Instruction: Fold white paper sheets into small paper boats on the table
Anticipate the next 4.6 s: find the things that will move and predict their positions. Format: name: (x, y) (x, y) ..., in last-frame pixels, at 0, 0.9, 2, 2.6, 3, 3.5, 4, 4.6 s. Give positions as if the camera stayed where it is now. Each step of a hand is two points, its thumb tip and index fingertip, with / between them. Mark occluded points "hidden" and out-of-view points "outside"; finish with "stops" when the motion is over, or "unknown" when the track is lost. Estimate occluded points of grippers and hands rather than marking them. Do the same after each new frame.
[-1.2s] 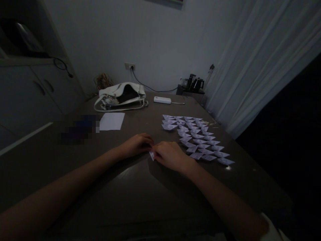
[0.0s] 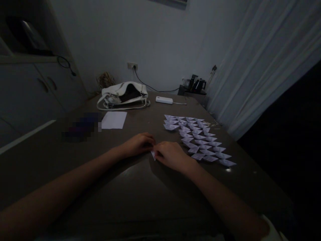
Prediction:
folded white paper boat: (153, 154) (155, 153) (155, 152) (156, 150) (156, 150) (155, 149) (157, 140) (155, 144)
left hand: (153, 149)/(155, 149) (154, 149)/(155, 151) (154, 149)/(155, 151) (154, 149)/(155, 151) (154, 149)/(155, 150) (154, 146)/(155, 147) (155, 142)/(156, 141) (156, 143)/(157, 142)
right hand: (157, 154)/(156, 156) (160, 146)/(160, 147) (160, 148)/(159, 149) (162, 142)/(160, 144) (163, 139)/(160, 139) (162, 144)/(160, 143) (161, 140)/(161, 140) (158, 139)/(157, 138)

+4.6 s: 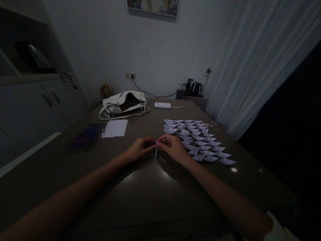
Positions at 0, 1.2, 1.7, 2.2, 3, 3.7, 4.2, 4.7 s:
left hand: (157, 147)/(158, 146) (158, 149)/(159, 147) (157, 149)/(159, 146) (156, 150)/(159, 148) (153, 154)/(158, 152) (157, 153)/(159, 150) stops
right hand: (159, 144)/(158, 143) (158, 144)/(158, 143) (159, 144)/(157, 144) (159, 146)/(158, 145) (159, 154)/(157, 153) (160, 154)/(157, 155) (163, 155)/(156, 157) (163, 156)/(158, 159)

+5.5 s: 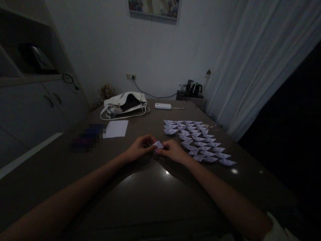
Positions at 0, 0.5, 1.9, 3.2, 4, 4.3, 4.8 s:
left hand: (158, 146)/(156, 144) (157, 142)/(155, 146) (159, 144)/(154, 154) (157, 142)/(155, 150) (159, 143)/(157, 156) (157, 141)/(155, 155) (158, 143)/(155, 151)
right hand: (156, 152)/(159, 154) (154, 151)/(157, 155) (156, 146)/(161, 156) (157, 143)/(161, 154) (153, 147)/(156, 160) (154, 144)/(157, 157) (156, 141)/(157, 151)

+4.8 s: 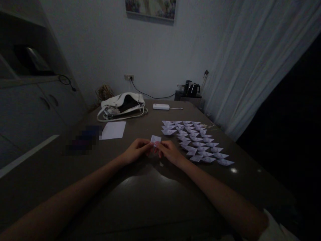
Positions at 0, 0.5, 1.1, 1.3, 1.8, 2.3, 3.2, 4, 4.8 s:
left hand: (155, 144)/(152, 152) (153, 140)/(150, 143) (153, 147)/(152, 149) (153, 147)/(152, 148) (152, 145)/(151, 147) (151, 141)/(151, 141) (148, 135)/(146, 137) (154, 143)/(153, 137) (152, 140)/(152, 142)
right hand: (154, 142)/(155, 152) (155, 145)/(156, 154) (156, 147)/(155, 147) (156, 146)/(155, 146) (157, 143)/(156, 144) (160, 139)/(160, 140) (166, 134)/(168, 135) (162, 138)/(164, 138) (161, 138)/(164, 138)

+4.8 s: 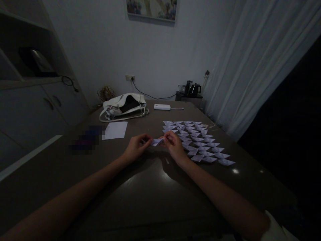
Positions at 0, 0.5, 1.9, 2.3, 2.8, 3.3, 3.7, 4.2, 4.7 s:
left hand: (153, 140)/(153, 142) (155, 143)/(154, 142) (155, 143)/(153, 146) (154, 142)/(152, 146) (155, 141)/(151, 146) (158, 145)/(151, 151) (157, 143)/(150, 150) (158, 144)/(155, 152) (158, 144)/(155, 154)
right hand: (162, 138)/(165, 139) (163, 137)/(166, 139) (156, 142)/(158, 144) (153, 146)/(153, 148) (156, 141)/(155, 149) (156, 141)/(156, 149) (158, 138)/(159, 146) (155, 144)/(157, 149) (156, 140)/(159, 152)

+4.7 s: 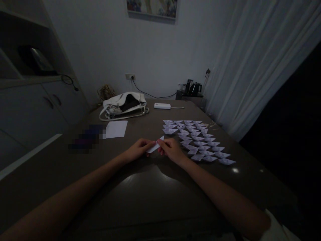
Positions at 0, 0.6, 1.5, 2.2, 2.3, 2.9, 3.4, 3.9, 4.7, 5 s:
folded white paper boat: (155, 145) (160, 141) (160, 140) (159, 137) (159, 137) (159, 139) (159, 139) (158, 141) (156, 142) (156, 142)
left hand: (158, 143)/(155, 153) (156, 141)/(152, 153) (154, 138)/(150, 150) (157, 145)/(159, 140) (157, 145)/(160, 141) (157, 143)/(160, 144) (156, 142)/(159, 143) stops
right hand: (156, 139)/(159, 152) (164, 132)/(163, 145) (162, 134)/(162, 148) (156, 140)/(156, 145) (156, 140)/(156, 145) (157, 140)/(156, 147) (156, 140)/(156, 148) (158, 143)/(156, 145) stops

